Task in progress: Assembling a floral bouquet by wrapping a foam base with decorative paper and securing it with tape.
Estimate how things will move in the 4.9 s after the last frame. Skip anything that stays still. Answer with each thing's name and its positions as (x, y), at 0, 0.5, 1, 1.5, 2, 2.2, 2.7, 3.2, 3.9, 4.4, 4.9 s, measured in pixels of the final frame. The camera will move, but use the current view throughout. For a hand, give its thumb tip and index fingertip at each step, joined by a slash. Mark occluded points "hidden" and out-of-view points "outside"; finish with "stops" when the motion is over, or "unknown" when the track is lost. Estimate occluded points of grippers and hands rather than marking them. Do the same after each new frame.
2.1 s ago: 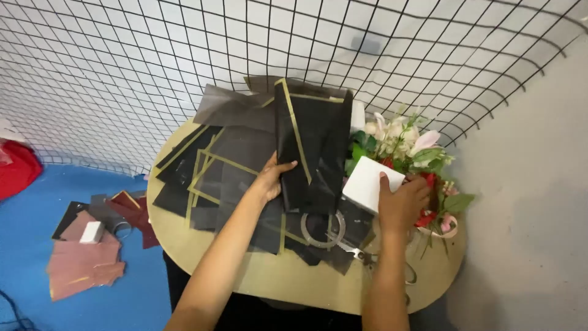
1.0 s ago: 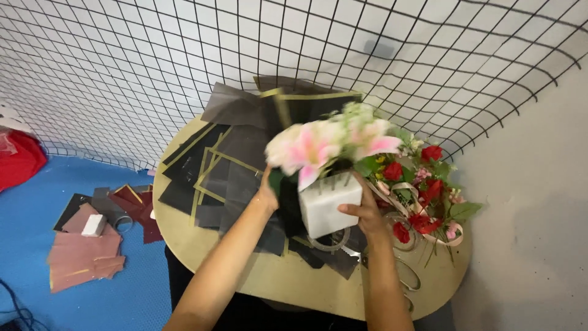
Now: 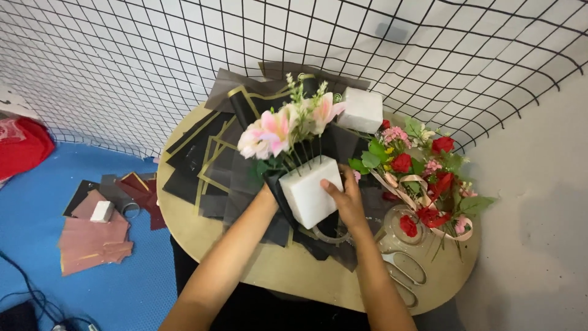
white foam block with pink and cream flowers: (306, 171) (318, 165) (318, 162) (322, 150) (332, 148) (330, 143) (329, 143) (327, 149) (337, 138) (336, 146) (343, 141)
black wrapping paper with gold border: (257, 115) (305, 151) (308, 150) (325, 133) (340, 77) (343, 75) (343, 128) (333, 140) (347, 121) (354, 67) (356, 67)
left hand: (262, 130)/(289, 133) (288, 135)/(277, 148) (308, 159)/(278, 152) (312, 159)/(284, 128) (317, 159)/(291, 115) (318, 157)/(292, 118) (318, 161)/(305, 132) (315, 154)/(299, 146) (314, 155)/(304, 131) (318, 159)/(308, 136) (322, 163)/(291, 129)
right hand: (320, 182)/(330, 169) (335, 168)/(349, 168) (330, 174)/(340, 173) (332, 180)/(349, 163) (335, 174)/(352, 163) (338, 172)/(351, 165) (340, 171)/(358, 159) (344, 164)/(349, 161) (349, 171)/(364, 151) (350, 170)/(365, 153) (356, 170)/(369, 157)

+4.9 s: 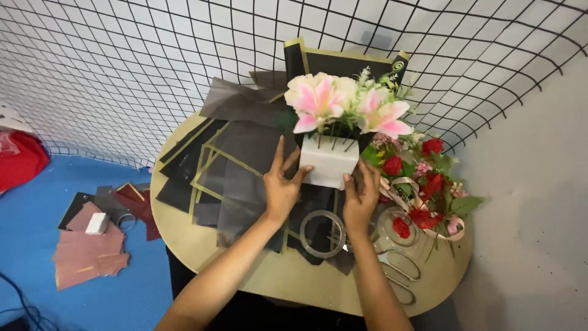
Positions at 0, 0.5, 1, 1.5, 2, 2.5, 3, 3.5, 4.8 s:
white foam block with pink and cream flowers: (332, 145) (346, 150) (339, 156) (317, 168) (317, 192) (322, 197) (314, 190) (317, 158) (324, 145)
black wrapping paper with gold border: (342, 74) (353, 78) (318, 80) (287, 88) (343, 109) (344, 114) (339, 107) (278, 106) (293, 124)
left hand: (312, 168)/(280, 135) (311, 170)/(298, 143) (309, 169)/(288, 136) (285, 180)/(296, 170) (290, 194)/(314, 194) (289, 194)/(309, 204) (294, 186)/(308, 187) (288, 161)/(303, 162) (311, 161)/(294, 155)
right hand: (347, 173)/(358, 160) (335, 177)/(367, 160) (336, 182)/(358, 155) (316, 203)/(340, 178) (397, 104)/(375, 109) (390, 80)/(398, 83) (388, 125)/(382, 125) (429, 147)/(420, 155) (337, 174)/(337, 174)

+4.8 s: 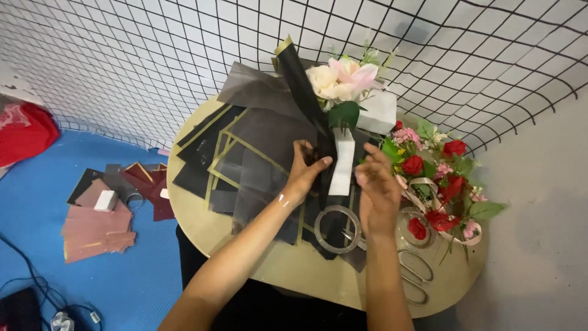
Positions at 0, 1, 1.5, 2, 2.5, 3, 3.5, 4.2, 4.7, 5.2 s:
black wrapping paper with gold border: (312, 115) (316, 117) (320, 120) (321, 121) (317, 125) (314, 128) (318, 124) (321, 123) (320, 122) (315, 114)
left hand: (329, 156)/(311, 147) (335, 159)/(311, 150) (338, 163)/(313, 152) (340, 164)/(315, 151) (335, 163)/(314, 152) (335, 164)/(316, 155) (338, 164)/(315, 153) (337, 163)/(314, 151) (335, 162)/(314, 152) (333, 154)/(314, 152)
right hand: (361, 172)/(360, 172) (342, 162)/(349, 163) (348, 161)/(354, 168) (347, 160)/(357, 170) (345, 161)/(353, 176) (349, 159)/(368, 164) (346, 158)/(372, 154) (345, 159)/(373, 156) (350, 158)/(376, 157) (294, 187)/(286, 183)

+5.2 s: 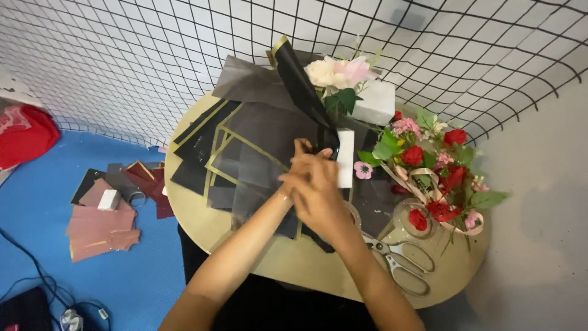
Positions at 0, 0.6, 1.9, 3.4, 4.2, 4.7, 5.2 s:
white foam block with pink and cream flowers: (345, 136) (337, 126) (329, 123) (325, 126) (325, 126) (335, 130) (333, 130)
black wrapping paper with gold border: (312, 108) (297, 104) (289, 111) (290, 112) (292, 106) (303, 111) (286, 104)
left hand: (331, 148)/(313, 147) (323, 142)/(302, 140) (319, 145)/(296, 139) (313, 143)/(296, 141) (308, 140)/(297, 141) (320, 150)/(304, 143) (312, 134)/(306, 122)
right hand: (291, 182)/(282, 179) (306, 199)/(309, 200) (322, 174)/(334, 172) (324, 165)/(363, 162) (313, 170)/(351, 156) (324, 165)/(366, 148) (343, 145)/(363, 124)

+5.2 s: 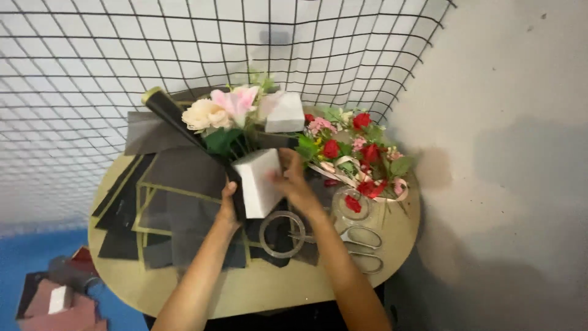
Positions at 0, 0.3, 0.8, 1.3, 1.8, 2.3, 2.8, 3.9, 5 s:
white foam block with pink and cream flowers: (254, 161) (276, 153) (287, 158) (282, 178) (285, 170) (286, 172) (281, 166) (280, 166) (284, 170)
black wrapping paper with gold border: (202, 147) (226, 135) (251, 139) (255, 155) (275, 153) (277, 156) (269, 149) (308, 147) (317, 158)
left hand: (234, 170)/(232, 157) (253, 165)/(269, 162) (269, 154)/(266, 158) (254, 191)/(247, 180) (255, 183)/(250, 166) (281, 201)/(265, 168) (279, 198)/(264, 167) (274, 189)/(258, 168) (293, 205)/(272, 178)
right hand: (262, 174)/(280, 150) (283, 159)/(291, 158) (288, 163)/(292, 158) (289, 188)/(293, 180) (284, 184)/(310, 172) (289, 187)/(310, 181) (285, 179)/(300, 171) (308, 178)/(331, 156) (290, 191)/(317, 163)

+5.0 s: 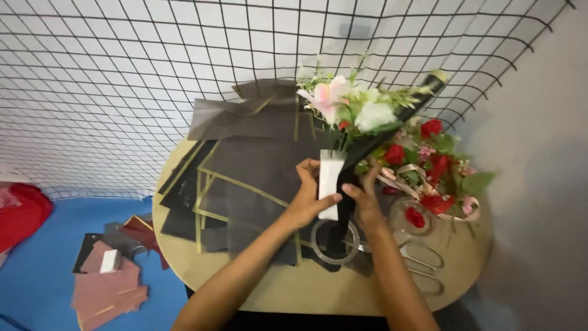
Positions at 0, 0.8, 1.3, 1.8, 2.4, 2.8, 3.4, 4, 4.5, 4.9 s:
black wrapping paper with gold border: (369, 145) (375, 149) (362, 140) (357, 139) (354, 143) (339, 166) (338, 169) (342, 176) (347, 157) (346, 155)
left hand: (343, 195)/(319, 166) (343, 197)/(319, 166) (336, 181)/(309, 163) (333, 180)/(305, 163) (329, 177)/(309, 162) (330, 178)/(313, 163) (330, 179)/(314, 163) (337, 185)/(317, 167) (330, 180)/(308, 163) (331, 180)/(308, 162)
right hand: (339, 181)/(368, 150) (341, 185)/(363, 154) (334, 192)/(336, 184) (303, 207)/(305, 212) (337, 169)/(339, 167) (332, 160)/(334, 165) (331, 166)/(331, 163) (326, 156)/(324, 133) (330, 164)/(337, 144) (328, 160)/(341, 142)

